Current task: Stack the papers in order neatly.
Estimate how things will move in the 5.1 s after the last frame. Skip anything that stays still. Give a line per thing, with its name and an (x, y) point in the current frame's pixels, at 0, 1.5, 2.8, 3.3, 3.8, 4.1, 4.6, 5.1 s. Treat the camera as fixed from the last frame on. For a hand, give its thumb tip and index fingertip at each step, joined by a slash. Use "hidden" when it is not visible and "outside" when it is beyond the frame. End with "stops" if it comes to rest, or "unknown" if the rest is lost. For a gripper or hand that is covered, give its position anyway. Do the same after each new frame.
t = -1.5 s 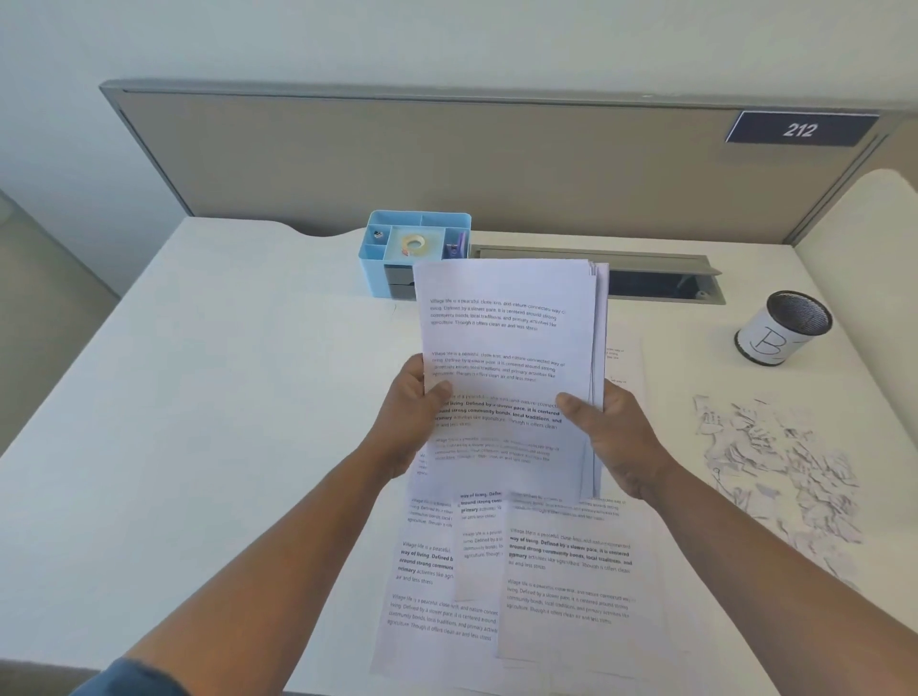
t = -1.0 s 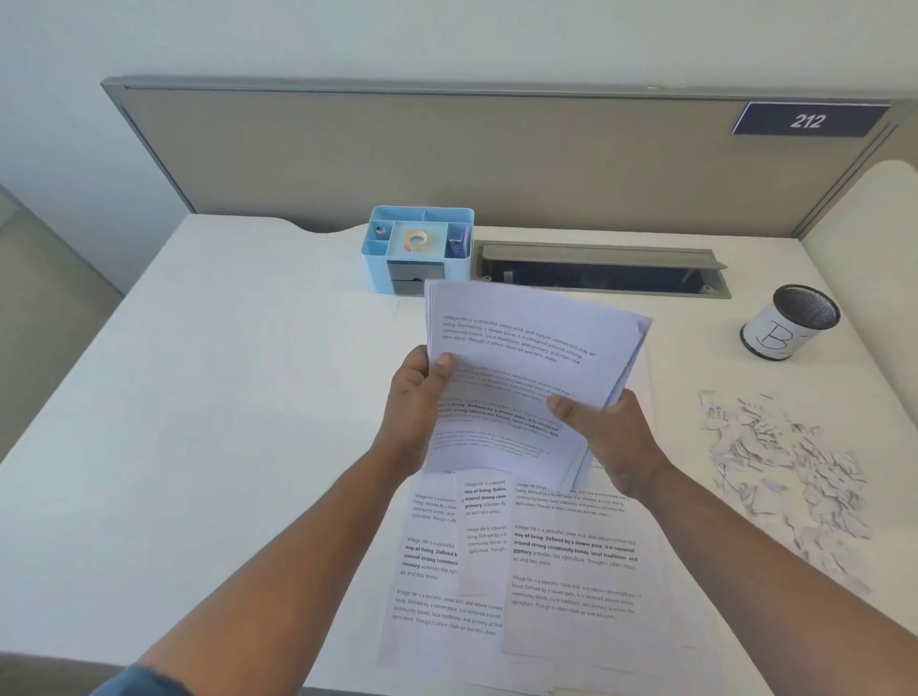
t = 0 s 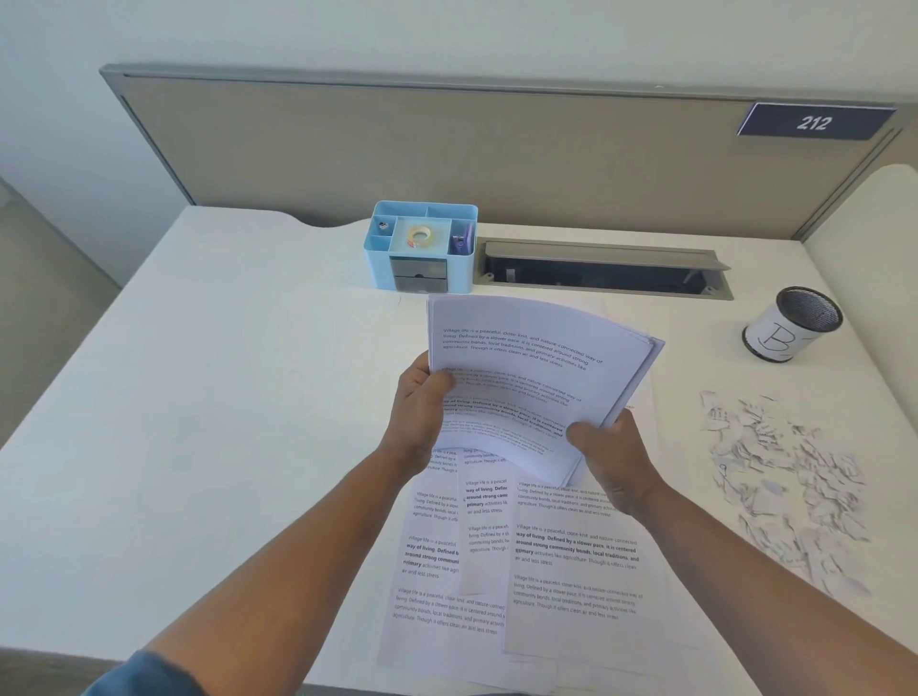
stack of printed papers: (528, 385) (520, 400) (583, 463) (597, 465) (582, 470) (581, 462) (628, 450) (628, 439)
printed paper sheet: (433, 571) (433, 571) (457, 576) (486, 585) (502, 556) (525, 504) (582, 507) (551, 493)
left hand: (450, 385)/(468, 363) (467, 410)/(472, 395) (464, 508)/(411, 466) (444, 491)/(441, 493) (410, 424)/(409, 412) (414, 369)/(411, 360) (442, 392)/(420, 378) (430, 418)/(419, 410)
right hand: (568, 436)/(568, 436) (562, 438)/(553, 423) (624, 488)/(612, 473) (639, 490)/(625, 474) (621, 489)/(608, 473) (619, 483)/(606, 464) (627, 478)/(606, 464) (624, 440)/(583, 449)

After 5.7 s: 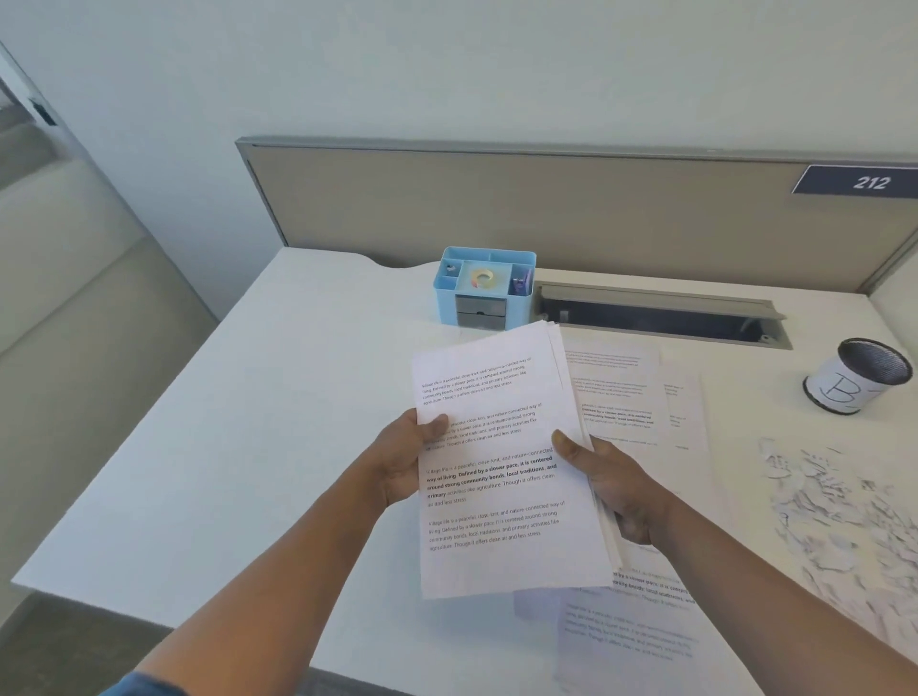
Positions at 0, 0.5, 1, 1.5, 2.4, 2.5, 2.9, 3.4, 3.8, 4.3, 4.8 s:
stack of printed papers: (509, 462) (510, 401) (541, 383) (501, 409) (477, 421) (476, 419) (469, 412) (467, 417) (493, 414) (553, 404) (539, 421)
left hand: (446, 428)/(453, 420) (456, 392)/(453, 381) (473, 394)/(464, 379) (414, 427)/(412, 403) (405, 452)/(411, 429) (406, 452)/(411, 429) (425, 438)/(410, 422) (416, 438)/(408, 428) (419, 403)/(407, 387) (505, 428)/(503, 421) (488, 431)/(489, 408)
right hand: (553, 433)/(546, 438) (593, 434)/(562, 417) (599, 428)/(592, 402) (569, 421)/(561, 402) (544, 440)/(541, 428) (542, 442)/(537, 427) (537, 440)/(534, 427) (532, 442)/(528, 426) (556, 434)/(548, 419) (585, 463)/(584, 442) (597, 472)/(598, 453)

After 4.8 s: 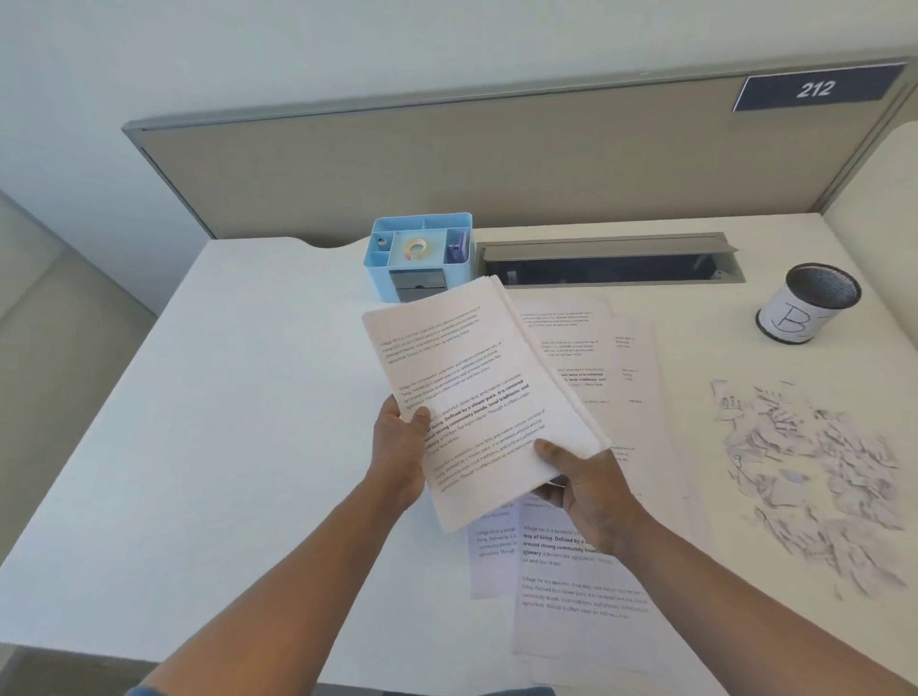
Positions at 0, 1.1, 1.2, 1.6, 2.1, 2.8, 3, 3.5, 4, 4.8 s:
stack of printed papers: (476, 399) (497, 497) (498, 499) (497, 497) (472, 471) (452, 465) (451, 462) (514, 455) (513, 462) (508, 445)
printed paper sheet: (588, 563) (622, 541) (623, 541) (623, 540) (634, 511) (559, 449) (537, 453) (521, 452) hidden hidden
left hand: (426, 416)/(426, 391) (445, 484)/(455, 468) (445, 484)/(455, 468) (445, 484)/(454, 469) (418, 461)/(427, 447) (451, 452)/(460, 436) (462, 454)/(470, 436) (461, 462)/(471, 433) (471, 443)/(467, 432) (457, 426)/(456, 418)
right hand: (537, 446)/(538, 425) (640, 522)/(654, 506) (636, 527)/(647, 514) (644, 516)/(640, 516) (671, 469)/(662, 469) (608, 428)/(603, 417) (590, 424)/(586, 418) (567, 418)/(564, 403) (555, 424)/(555, 412) (559, 445)/(563, 411)

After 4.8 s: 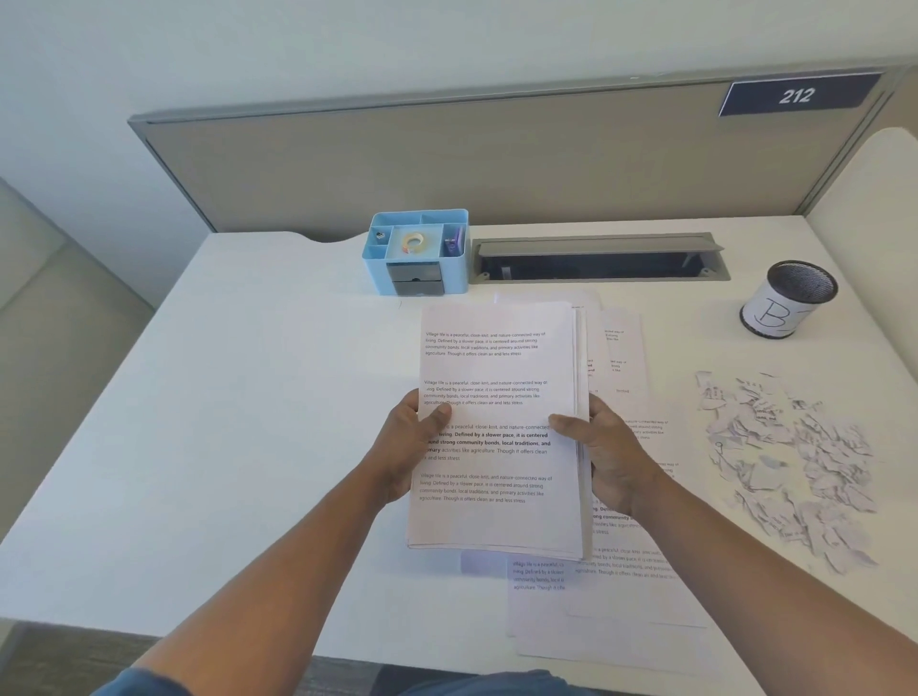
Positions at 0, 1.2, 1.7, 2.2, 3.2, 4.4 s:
stack of printed papers: (499, 428) (483, 393) (482, 398) (484, 387) (590, 410) (557, 384)
printed paper sheet: (483, 564) (483, 564) (483, 564) (483, 564) (484, 477) (462, 420)
left hand: (450, 408)/(450, 402) (444, 413)/(445, 389) (446, 420)/(446, 401) (433, 413)/(442, 398) (469, 422)/(432, 413) (446, 361)/(442, 367)
right hand: (547, 427)/(552, 395) (521, 422)/(518, 408) (518, 427)/(516, 412) (517, 422)/(525, 408) (617, 430)/(613, 414) (585, 400)/(579, 388)

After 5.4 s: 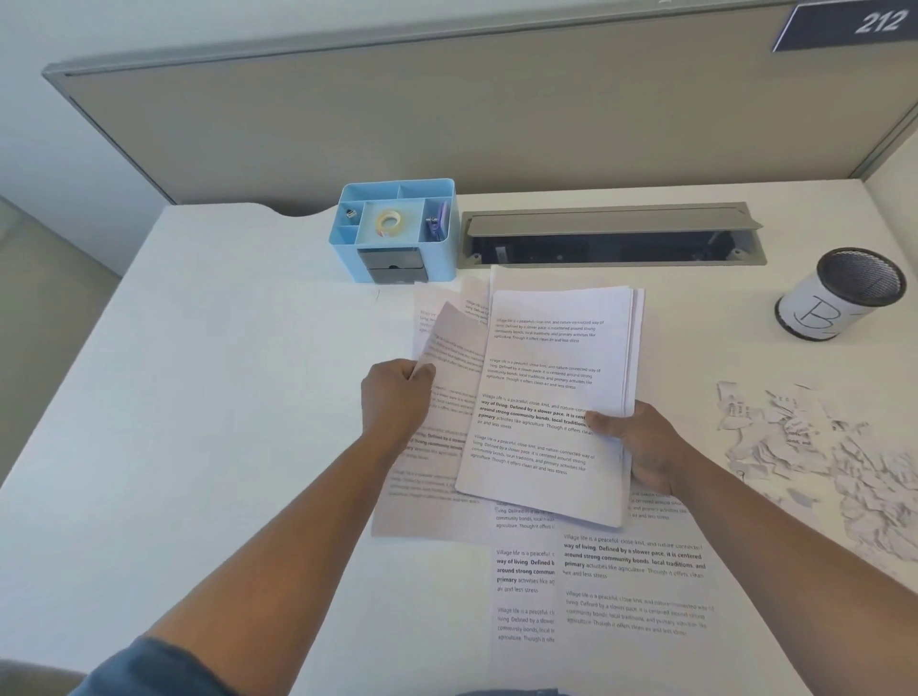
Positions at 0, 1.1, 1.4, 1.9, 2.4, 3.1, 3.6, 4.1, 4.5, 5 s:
stack of printed papers: (551, 402) (538, 395) (567, 406) (549, 435) (456, 453) (433, 391) (444, 406) (443, 411) (444, 414) (451, 410)
printed paper sheet: (435, 428) (369, 381) (417, 417) (425, 463) hidden hidden hidden hidden hidden hidden
left hand: (425, 369)/(428, 394) (330, 317)/(339, 316) (340, 329)/(340, 346) (365, 383)/(359, 408) (370, 402)/(382, 384) (374, 391)/(367, 370) (372, 422)/(379, 388) (376, 439)/(396, 407) (389, 449)/(403, 416) (405, 440)/(408, 418)
right hand: (582, 420)/(576, 408) (563, 413)/(561, 396) (540, 428)/(537, 407) (512, 448)/(503, 426) (540, 408)/(492, 424) (492, 413)/(484, 400) (496, 428)/(486, 416) (497, 441)/(482, 429) (496, 448)/(483, 439) (497, 451)/(490, 434)

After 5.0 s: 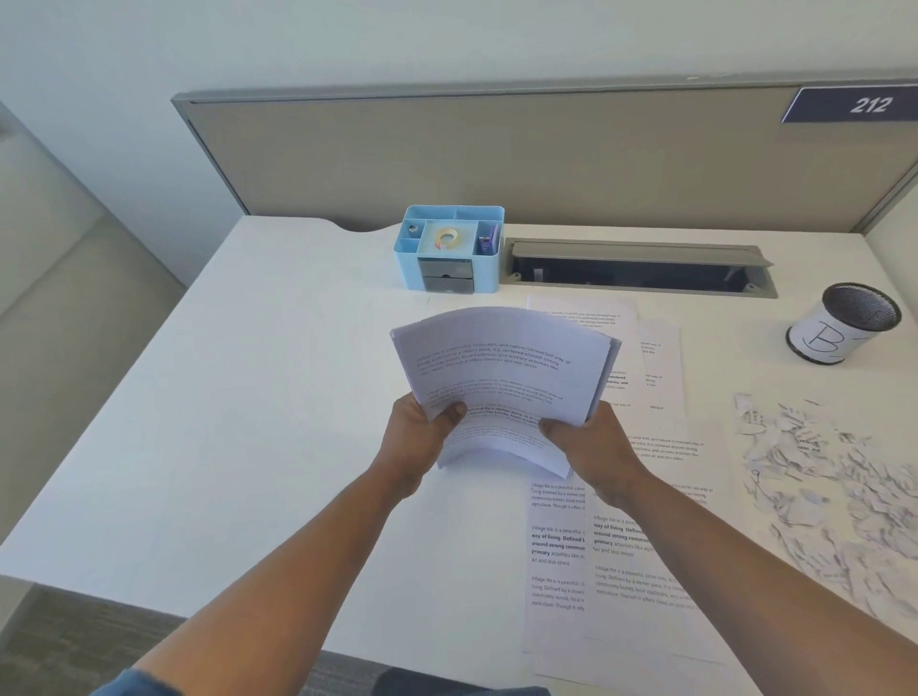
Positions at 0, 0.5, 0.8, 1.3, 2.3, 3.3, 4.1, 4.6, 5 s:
stack of printed papers: (503, 385) (497, 388) (457, 389) (421, 418) (478, 437) (519, 517) (490, 500) (444, 503) (489, 507)
printed paper sheet: (660, 540) (660, 540) (660, 540) (660, 540) (660, 540) (661, 538) (681, 490) (541, 493) (501, 502)
left hand: (462, 408)/(465, 390) (449, 413)/(454, 397) (412, 412)/(416, 396) (369, 441)/(377, 426) (430, 454)/(440, 437) (477, 527)/(482, 507) (449, 513)/(453, 490) (444, 508)/(450, 498) (450, 485)/(450, 491)
right hand: (542, 422)/(537, 407) (536, 422)/(532, 413) (499, 428)/(494, 423) (452, 456)/(446, 442) (516, 471)/(511, 452) (693, 543)/(723, 522) (766, 526)/(746, 516) (604, 512)/(588, 504) (552, 526)/(537, 515)

